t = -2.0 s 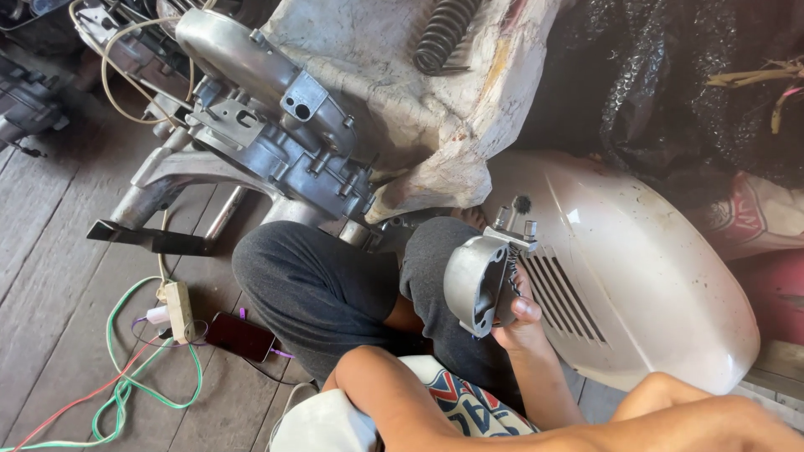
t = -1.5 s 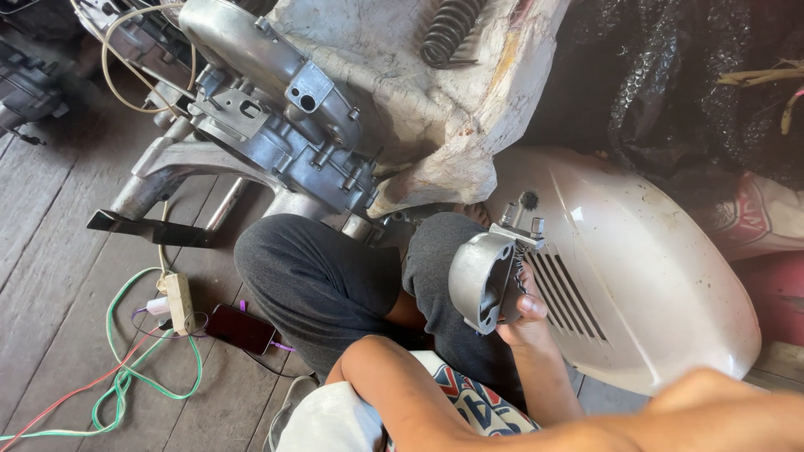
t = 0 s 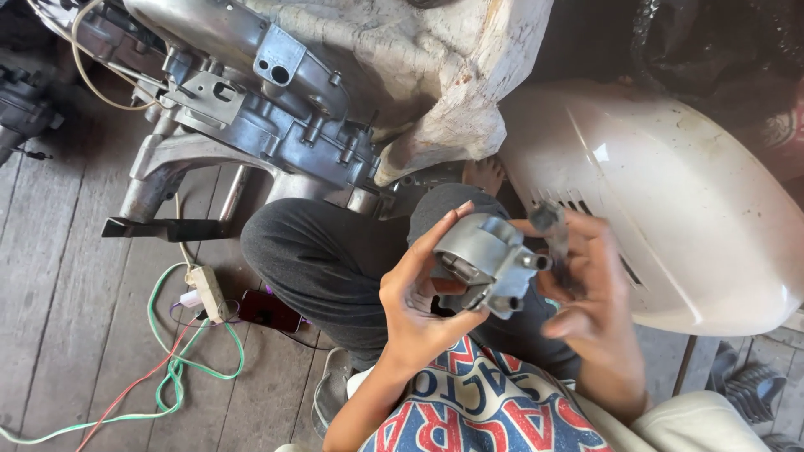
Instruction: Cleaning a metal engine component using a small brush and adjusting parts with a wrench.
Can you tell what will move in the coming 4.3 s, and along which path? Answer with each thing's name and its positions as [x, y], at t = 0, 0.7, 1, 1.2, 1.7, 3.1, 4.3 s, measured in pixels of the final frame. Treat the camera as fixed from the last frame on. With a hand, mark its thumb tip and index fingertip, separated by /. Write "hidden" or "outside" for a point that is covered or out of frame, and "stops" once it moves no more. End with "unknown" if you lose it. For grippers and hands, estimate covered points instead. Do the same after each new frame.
silver metal gear selector housing: [486, 259] [479, 281] [462, 280] [469, 286] [467, 280] [476, 262] [448, 237]
small toothbrush: [559, 257] [586, 279] [563, 294] [572, 273] [569, 282] [534, 289] [520, 283]
left hand: [489, 307]/[452, 211] [488, 328]/[482, 240] [462, 324]/[434, 260] [468, 329]/[444, 260] [463, 308]/[459, 252] [447, 269]/[469, 251] [443, 267]/[433, 204]
right hand: [546, 325]/[550, 215] [581, 269]/[589, 272] [567, 291]/[575, 285] [572, 275]/[576, 275] [574, 281]/[575, 271] [544, 291]/[539, 289] [529, 276]/[528, 272]

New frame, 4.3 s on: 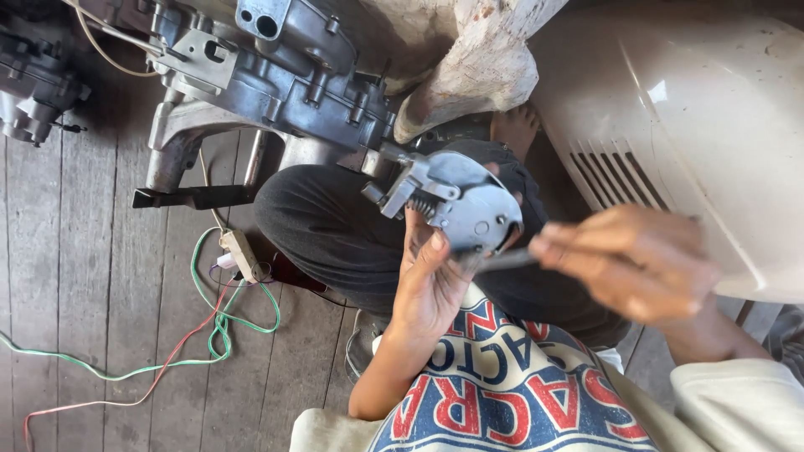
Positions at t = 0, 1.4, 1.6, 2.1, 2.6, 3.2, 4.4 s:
silver metal gear selector housing: [456, 205] [472, 195] [474, 191] [474, 191] [474, 192] [467, 183] [465, 190]
small toothbrush: [538, 255] [579, 195] [577, 196] [568, 197] [556, 214] [566, 222] [590, 197]
left hand: [448, 240]/[440, 168] [472, 243]/[449, 185] [469, 240]/[449, 184] [469, 240]/[449, 183] [463, 237]/[446, 182] [446, 222]/[433, 163] [449, 228]/[437, 163]
right hand: [548, 247]/[546, 243] [577, 204]/[580, 193] [576, 209]/[575, 204] [567, 212]/[568, 201] [559, 224]/[560, 207] [570, 224]/[577, 211] [580, 210]/[592, 200]

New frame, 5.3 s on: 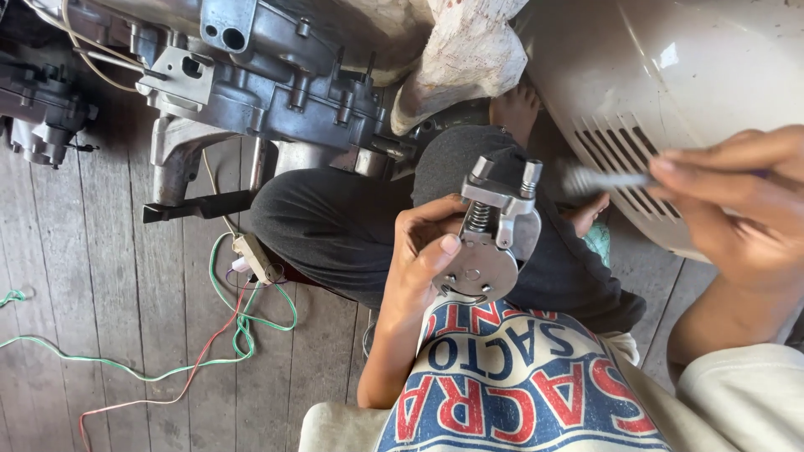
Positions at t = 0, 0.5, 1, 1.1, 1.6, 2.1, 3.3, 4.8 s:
silver metal gear selector housing: [490, 239] [487, 247] [496, 245] [498, 246] [493, 246] [495, 236] [495, 227] [462, 221]
small toothbrush: [653, 180] [613, 220] [613, 220] [603, 190] [589, 206] [613, 196] [592, 238] [552, 244]
left hand: [451, 247]/[480, 206] [452, 251]/[476, 207] [469, 251]/[490, 199] [469, 253]/[491, 200] [458, 250]/[482, 200] [458, 244]/[480, 196] [456, 236]/[484, 195] [426, 200]/[498, 218]
right hand: [650, 191]/[652, 186] [631, 217]/[627, 213] [694, 229]/[653, 202] [631, 184]/[621, 177] [627, 188]/[626, 191] [625, 195]/[625, 190] [611, 232]/[608, 217] [554, 237]/[563, 237]

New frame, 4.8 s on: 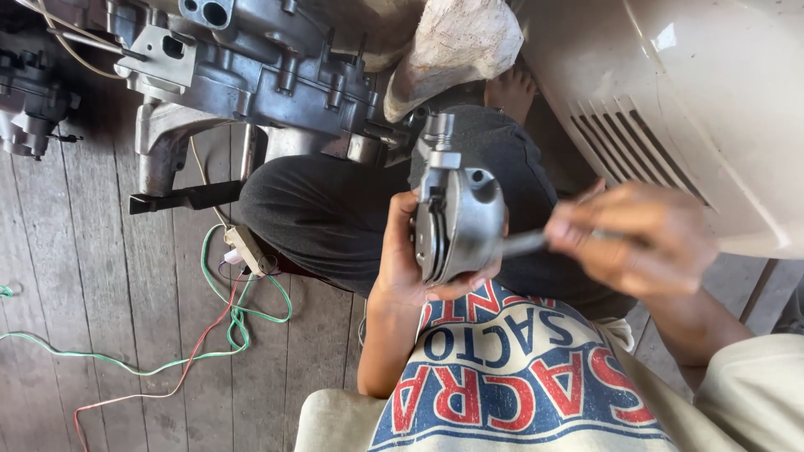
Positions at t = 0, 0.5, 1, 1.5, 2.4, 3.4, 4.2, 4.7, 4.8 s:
silver metal gear selector housing: [456, 213] [449, 201] [466, 211] [461, 211] [463, 217] [478, 213] [482, 210] [479, 210] [475, 209]
small toothbrush: [548, 236] [518, 248] [536, 243] [548, 201] [561, 175] [574, 212] [579, 140] [554, 198] [565, 156]
left hand: [419, 192]/[493, 209] [415, 192]/[486, 211] [414, 191]/[483, 197] [434, 206]/[494, 215] [432, 201]/[496, 216] [452, 192]/[505, 238] [454, 189]/[520, 235] [451, 187]/[512, 238] [448, 190]/[512, 236]
right hand: [550, 228]/[560, 228] [527, 228]/[530, 233] [544, 230]/[549, 232] [542, 206]/[549, 212] [546, 190]/[570, 185] [571, 208]/[592, 184] [592, 107]/[598, 143] [559, 153]/[577, 184] [573, 129]/[584, 163]

